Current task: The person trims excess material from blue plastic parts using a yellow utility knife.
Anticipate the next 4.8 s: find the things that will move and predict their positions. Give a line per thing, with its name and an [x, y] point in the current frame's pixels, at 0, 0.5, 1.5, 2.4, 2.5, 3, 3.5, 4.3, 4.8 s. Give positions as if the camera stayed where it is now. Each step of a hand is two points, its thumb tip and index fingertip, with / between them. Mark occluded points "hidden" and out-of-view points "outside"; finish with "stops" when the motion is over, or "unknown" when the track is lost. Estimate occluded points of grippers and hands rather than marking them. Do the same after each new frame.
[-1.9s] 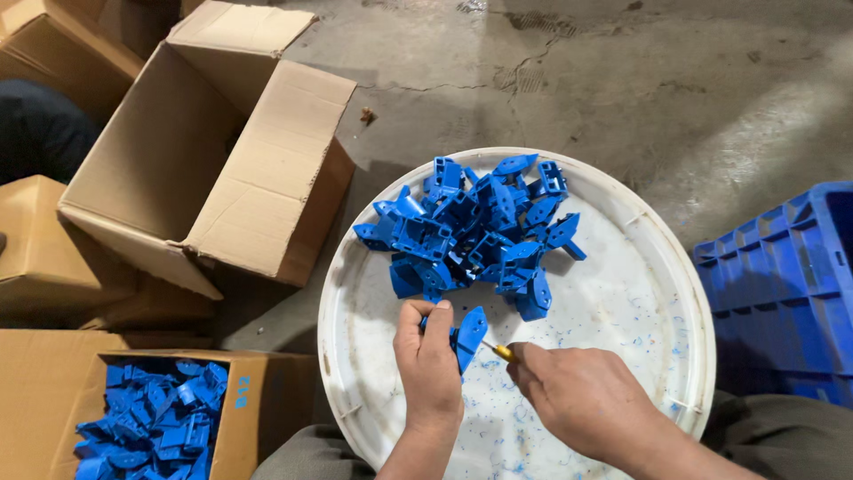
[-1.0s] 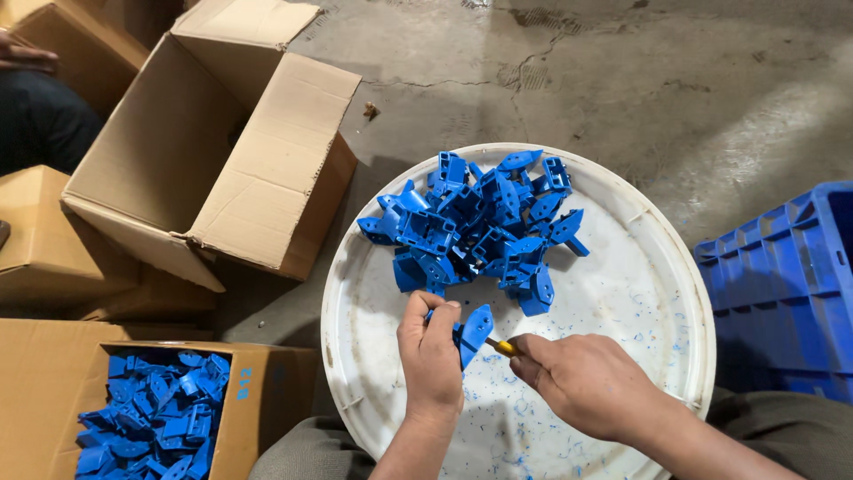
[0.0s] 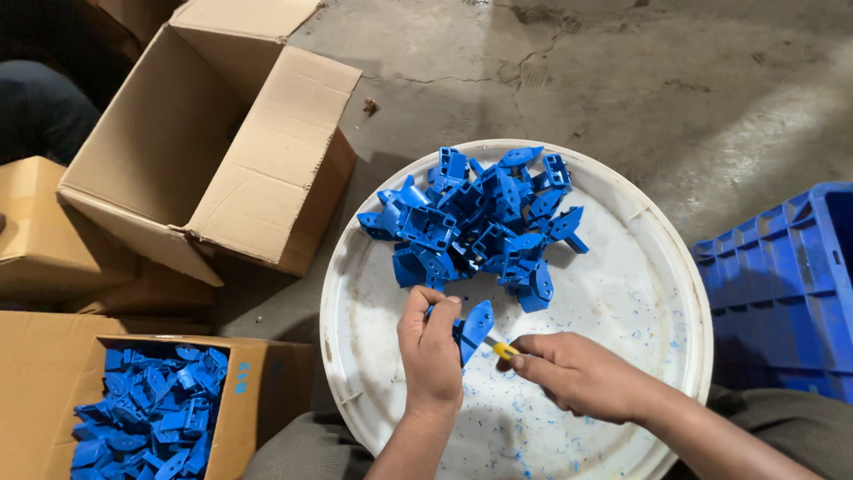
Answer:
yellow utility knife: [505, 351] [505, 353] [504, 347] [499, 350] [496, 352] [523, 335] [522, 316] [505, 363] [503, 359]
blue plastic part: [473, 331] [476, 330] [474, 329] [476, 334] [474, 331] [463, 326] [491, 342] [478, 353] [478, 346]
left hand: [451, 300]/[448, 312] [457, 298]/[454, 310] [467, 299]/[461, 315] [466, 306]/[458, 321] [466, 305]/[456, 319] [451, 296]/[446, 316] [519, 370]/[510, 340] [502, 402]/[499, 340] [512, 386]/[502, 336]
right hand: [513, 359]/[510, 377] [521, 366]/[524, 372] [522, 370]/[525, 358] [516, 371]/[517, 357] [510, 373]/[521, 364] [530, 355]/[545, 356] [515, 337]/[520, 353] [520, 374]/[522, 360] [519, 370]/[518, 351]

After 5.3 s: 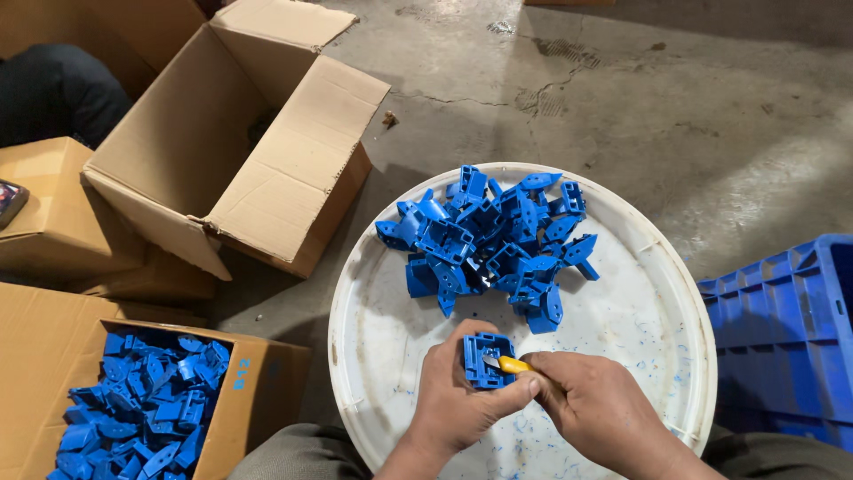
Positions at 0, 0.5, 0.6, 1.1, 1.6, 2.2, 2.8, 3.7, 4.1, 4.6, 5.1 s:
left hand: [535, 386]/[506, 352] [517, 382]/[490, 335] [518, 389]/[496, 336] [521, 403]/[506, 348] [520, 399]/[504, 345] [527, 384]/[504, 347] [510, 384]/[497, 342] [514, 387]/[503, 344] [535, 391]/[509, 354] [538, 384]/[504, 348] [543, 390]/[505, 346]
right hand: [530, 383]/[526, 370] [539, 370]/[528, 361] [537, 376]/[531, 364] [533, 383]/[532, 374] [528, 380]/[534, 375] [531, 378]/[528, 366] [531, 368]/[539, 371] [534, 367]/[541, 372] [537, 378]/[523, 339] [540, 363]/[535, 367] [537, 364]/[538, 381]

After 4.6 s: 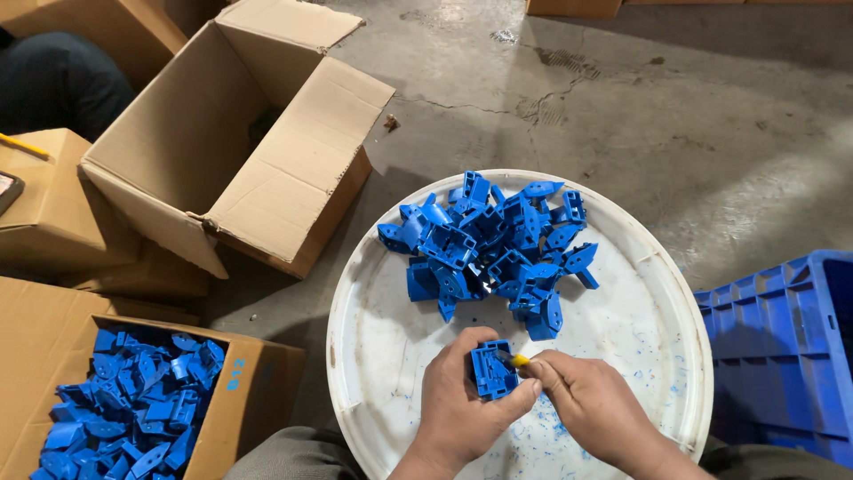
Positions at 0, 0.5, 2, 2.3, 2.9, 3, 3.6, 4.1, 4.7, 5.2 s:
yellow utility knife: [520, 361] [514, 368] [519, 370] [518, 369] [520, 368] [520, 368] [521, 369] [521, 369] [520, 375] [512, 387]
left hand: [535, 388]/[502, 352] [540, 395]/[503, 350] [523, 393]/[504, 345] [522, 390]/[504, 347] [524, 390]/[506, 346] [524, 391]/[506, 347] [526, 391]/[506, 345] [526, 391]/[506, 345] [521, 394]/[503, 349] [511, 408]/[506, 357]
right hand: [536, 369]/[531, 373] [533, 370]/[533, 386] [531, 381]/[523, 357] [529, 382]/[522, 352] [529, 380]/[524, 351] [530, 380]/[524, 351] [532, 381]/[526, 353] [532, 382]/[526, 352] [525, 382]/[534, 383] [527, 391]/[528, 401]

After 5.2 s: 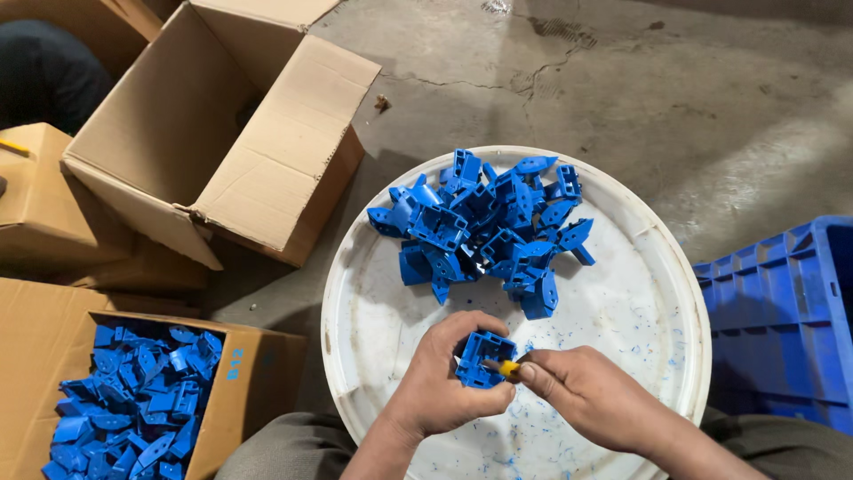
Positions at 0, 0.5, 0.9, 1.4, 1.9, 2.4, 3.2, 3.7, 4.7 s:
yellow utility knife: [509, 368] [510, 366] [508, 370] [510, 359] [513, 368] [555, 314] [557, 323] [558, 319] [548, 330]
blue plastic part: [485, 360] [482, 359] [483, 359] [482, 356] [487, 361] [477, 347] [516, 349] [524, 354] [534, 385]
left hand: [507, 390]/[501, 339] [504, 393]/[502, 340] [505, 396]/[504, 346] [513, 384]/[504, 332] [511, 392]/[504, 335] [522, 396]/[494, 319] [525, 384]/[503, 335] [545, 393]/[518, 352] [546, 419]/[522, 353]
right hand: [524, 372]/[525, 382] [523, 382]/[521, 353] [521, 387]/[522, 360] [524, 371]/[521, 356] [526, 377]/[529, 371] [570, 321]/[545, 335] [535, 340]/[523, 324] [545, 338]/[528, 328] [536, 350]/[518, 337]

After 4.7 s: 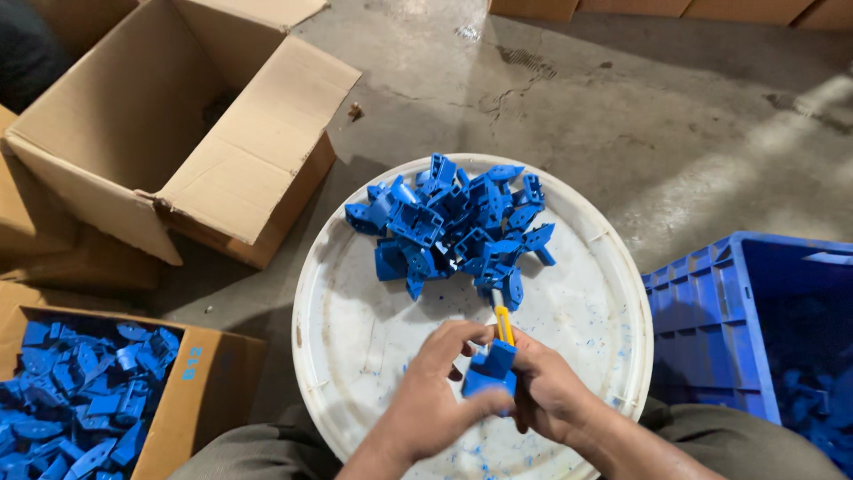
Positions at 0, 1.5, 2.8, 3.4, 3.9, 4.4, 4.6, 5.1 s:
yellow utility knife: [504, 324] [492, 353] [516, 334] [508, 315] hidden hidden hidden [459, 354]
blue plastic part: [490, 375] [449, 357] [446, 364] [445, 367] [439, 343] [432, 319] [430, 310] outside
left hand: [501, 403]/[481, 343] [460, 384]/[443, 327] [441, 339]/[441, 326] [438, 341]/[442, 331] unknown
right hand: [493, 342]/[476, 331] [497, 364]/[491, 347] [493, 356]/[485, 339] [502, 355]/[496, 320] [418, 251]/[422, 239] [415, 227]/[420, 214] [433, 253]/[436, 237] [463, 377]/[454, 349]

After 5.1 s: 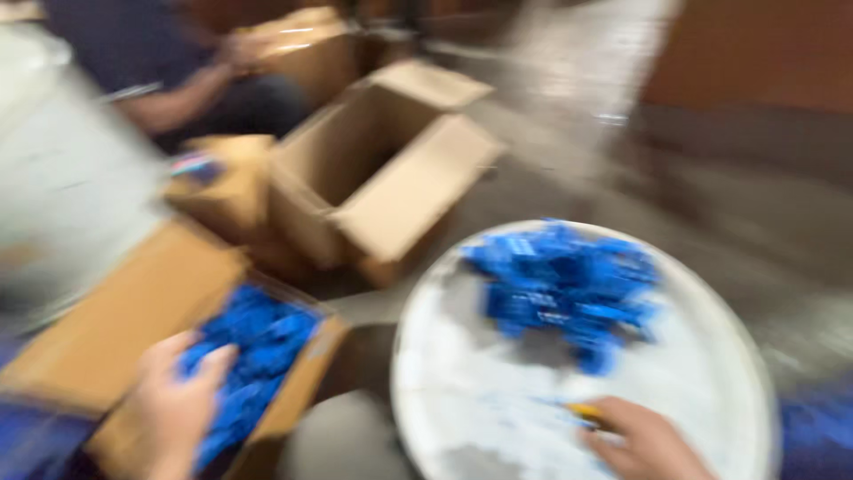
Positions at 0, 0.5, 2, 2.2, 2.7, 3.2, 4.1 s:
yellow utility knife: [584, 413] [578, 414] [628, 396] [631, 397] [640, 381] [616, 408] [597, 411]
blue plastic part: hidden [501, 292] [581, 407] [583, 409] [584, 405] [569, 412] [572, 428]
left hand: [230, 344]/[198, 336] [517, 312]/[500, 311] [576, 391]/[582, 376] [576, 396]/[582, 378] [573, 395]/[581, 381] [570, 358]/[575, 374] [577, 381]/[577, 378]
right hand: [583, 437]/[579, 408] [584, 439]/[580, 414] [601, 400]/[607, 393] [602, 402]/[614, 398] [636, 390]/[626, 367] [609, 411]/[598, 395] [551, 451]/[590, 412]

